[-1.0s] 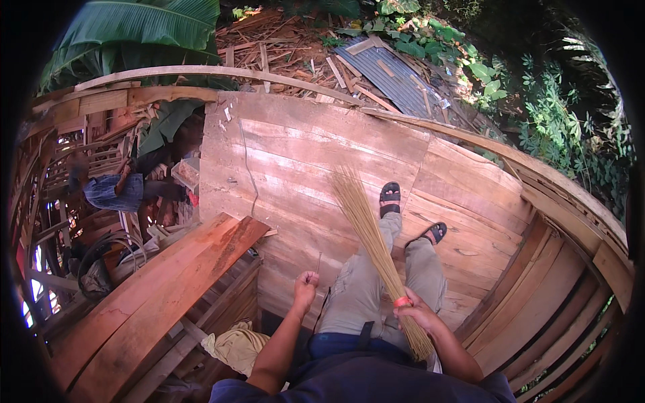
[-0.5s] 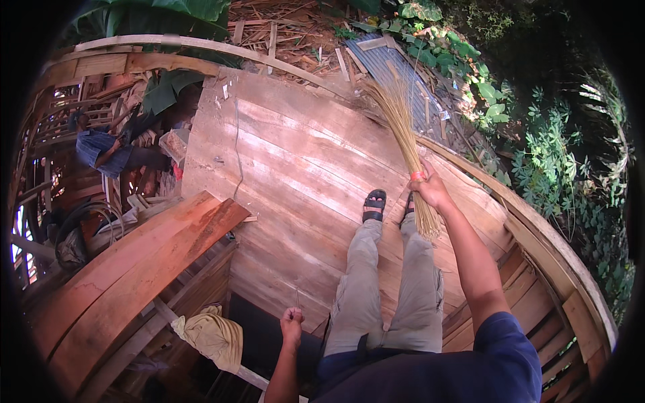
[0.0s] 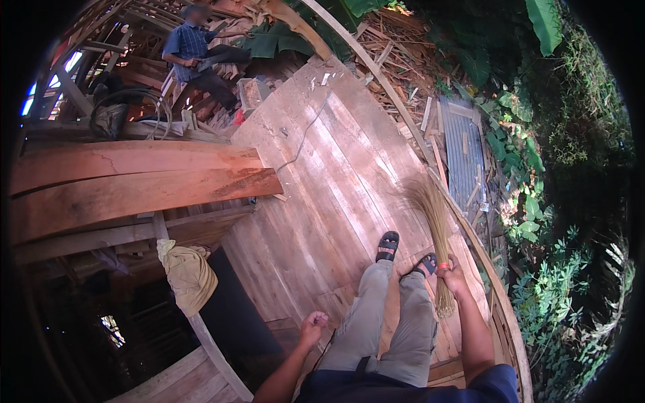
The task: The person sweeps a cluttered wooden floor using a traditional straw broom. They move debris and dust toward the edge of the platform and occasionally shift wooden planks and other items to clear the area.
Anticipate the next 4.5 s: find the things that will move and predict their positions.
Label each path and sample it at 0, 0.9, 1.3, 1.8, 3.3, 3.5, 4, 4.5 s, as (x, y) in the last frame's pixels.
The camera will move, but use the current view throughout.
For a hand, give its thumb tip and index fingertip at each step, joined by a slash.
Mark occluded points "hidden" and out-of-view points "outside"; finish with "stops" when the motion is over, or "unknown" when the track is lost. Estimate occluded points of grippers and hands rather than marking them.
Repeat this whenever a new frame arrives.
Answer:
straw broom with red band: (439, 242) (383, 170) (310, 202) (326, 140) (248, 123) (265, 117) (254, 137) (248, 106)
long metal nail: (324, 306) (289, 298) (275, 279) (194, 270) (231, 234) (231, 234) (226, 229) (217, 210)
left hand: (325, 318)/(326, 318) (289, 306)/(291, 307) (273, 289)/(275, 289) (207, 269)/(207, 271) (231, 235)/(234, 239) (231, 236)/(233, 240) (226, 232)/(227, 236) (218, 213)/(218, 217)
right hand: (435, 277)/(445, 256) (386, 190)/(398, 177) (321, 238)/(333, 216) (326, 164)/(341, 150) (244, 130)/(254, 130) (250, 138)/(268, 131) (250, 151)/(261, 147) (249, 121)/(260, 113)

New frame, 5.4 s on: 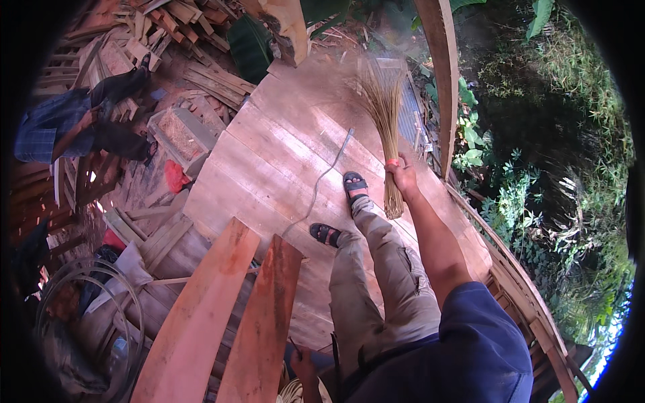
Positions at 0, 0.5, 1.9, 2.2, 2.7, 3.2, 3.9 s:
straw broom with red band: (389, 141) (304, 256) (401, 173) (395, 220) (430, 200) (436, 150) (389, 259)
long metal nail: (294, 345) (309, 351) (314, 370) (306, 356) (323, 358) (340, 371) (251, 397)
left hand: (307, 348)/(307, 351) (314, 346)/(322, 356) (325, 368)/(325, 367) (314, 357)/(317, 356) (329, 363)/(333, 359) (347, 374)/(348, 370) (262, 398)/(259, 397)
right hand: (385, 171)/(393, 157) (346, 292)/(344, 269) (399, 207)/(408, 185) (420, 262)/(422, 228) (449, 232)/(447, 208) (454, 186)/(453, 167) (432, 275)/(428, 249)

